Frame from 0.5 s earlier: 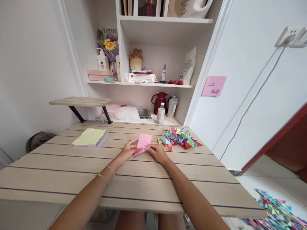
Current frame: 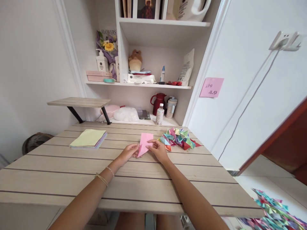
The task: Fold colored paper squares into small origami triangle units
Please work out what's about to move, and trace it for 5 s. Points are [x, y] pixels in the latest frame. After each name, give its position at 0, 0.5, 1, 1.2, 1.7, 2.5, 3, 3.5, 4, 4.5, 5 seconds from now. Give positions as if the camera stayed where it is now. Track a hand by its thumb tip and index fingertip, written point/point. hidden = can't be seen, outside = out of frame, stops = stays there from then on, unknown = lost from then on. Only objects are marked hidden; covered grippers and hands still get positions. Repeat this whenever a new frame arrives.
pink paper square: [145, 144] [146, 144] [146, 143] [146, 143] [148, 140] [142, 151] [141, 151] [140, 149] [144, 145] [144, 144] [146, 147]
left hand: [140, 147]/[142, 148] [142, 153]/[142, 151] [144, 159]/[143, 156] [144, 157]/[143, 157] [143, 153]/[141, 154] [137, 141]/[136, 136] [140, 144]/[139, 143] [140, 150]/[142, 139] [142, 147]/[141, 138] [142, 145]/[144, 140] [145, 149]/[144, 140]
right hand: [148, 147]/[148, 143] [147, 150]/[150, 139] [147, 149]/[151, 139] [147, 148]/[149, 139] [150, 143]/[147, 145] [148, 152]/[143, 147] [145, 154]/[141, 148] [145, 153]/[143, 147] [147, 148]/[148, 141] [149, 145]/[151, 139] [148, 145]/[147, 144]

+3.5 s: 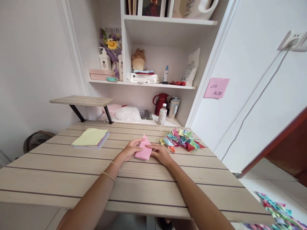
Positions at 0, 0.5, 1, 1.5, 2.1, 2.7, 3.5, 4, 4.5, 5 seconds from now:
pink paper square: [144, 149] [147, 146] [147, 144] [149, 147] [150, 150] [149, 152] [148, 147] stops
left hand: [144, 150]/[145, 139] [146, 148]/[144, 138] [146, 146]/[147, 140] [148, 149]/[148, 140] [149, 150]/[148, 142] [146, 150]/[150, 143] [144, 146]/[144, 143] [144, 151]/[144, 147] stops
right hand: [149, 154]/[146, 148] [151, 148]/[152, 142] [153, 145]/[154, 139] [152, 145]/[151, 144] [151, 146]/[152, 143] [154, 149]/[150, 145] [155, 147]/[153, 144] [155, 151]/[153, 148] [155, 145]/[153, 144] [152, 149]/[149, 148]

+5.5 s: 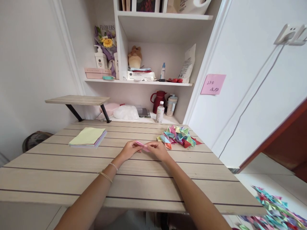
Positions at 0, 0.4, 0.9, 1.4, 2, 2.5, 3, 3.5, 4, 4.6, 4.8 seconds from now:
left hand: [143, 148]/[143, 147] [143, 149]/[144, 148] [141, 145]/[141, 148] [142, 145]/[142, 146] [145, 149]/[145, 148] [144, 150]/[144, 150] [144, 150]/[145, 150] [143, 148]/[143, 146] [142, 145]/[142, 142] stops
right hand: [146, 147]/[144, 150] [148, 146]/[145, 146] [149, 147]/[146, 140] [149, 143]/[147, 143] [146, 147]/[148, 146] [149, 144]/[145, 145] [148, 144]/[146, 142] [149, 148]/[145, 150] [149, 146]/[146, 139] stops

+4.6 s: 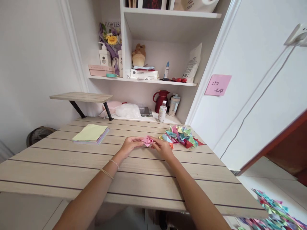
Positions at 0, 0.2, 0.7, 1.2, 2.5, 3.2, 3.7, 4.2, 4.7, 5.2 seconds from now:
pink paper square: [147, 141] [146, 142] [147, 142] [147, 143] [146, 142] [147, 143] [148, 147] [146, 150] [146, 148] [145, 147]
left hand: [143, 143]/[144, 139] [143, 141]/[144, 140] [145, 146]/[144, 141] [144, 141]/[144, 140] [146, 145]/[146, 144] [145, 143]/[148, 143] [147, 145]/[148, 145] [148, 152]/[147, 150] [146, 145]/[146, 147] [145, 144]/[145, 145]
right hand: [152, 144]/[149, 138] [152, 144]/[147, 137] [151, 143]/[150, 141] [152, 141]/[151, 139] [150, 144]/[149, 143] [150, 145]/[148, 143] [152, 146]/[148, 145] stops

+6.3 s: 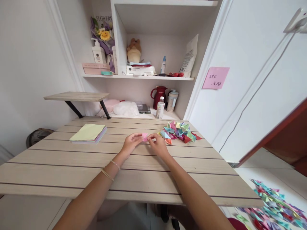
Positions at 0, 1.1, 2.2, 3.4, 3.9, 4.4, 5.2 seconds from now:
pink paper square: [145, 137] [145, 139] [141, 138] [173, 126] stops
yellow paper square: [88, 132] [88, 132] [88, 132] [86, 132] [108, 136] [136, 141] [140, 135]
left hand: [143, 139]/[142, 135] [146, 145]/[145, 137] [142, 138]/[144, 138] [101, 136]/[101, 136] unknown
right hand: [149, 139]/[148, 139] [149, 140]/[146, 140] [144, 142]/[145, 140] [183, 130]/[185, 124] [150, 140]/[146, 135] [146, 140]/[151, 129] [147, 145]/[151, 129]

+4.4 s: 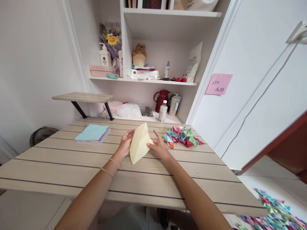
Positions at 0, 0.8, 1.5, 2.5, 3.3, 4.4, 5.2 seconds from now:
yellow paper square: [140, 142] [144, 137] [148, 142] [149, 137] [149, 136] [144, 140] [146, 143]
left hand: [135, 137]/[133, 131] [137, 136]/[138, 134] [143, 141]/[141, 135] [143, 142]/[143, 137] [147, 146]/[147, 146] [139, 135]/[145, 138] [146, 146]/[147, 138]
right hand: [150, 143]/[154, 131] [150, 147]/[154, 131] [152, 141]/[154, 137] [150, 147]/[150, 144] [150, 144]/[152, 137] [151, 144]/[148, 142] [151, 143]/[152, 142]

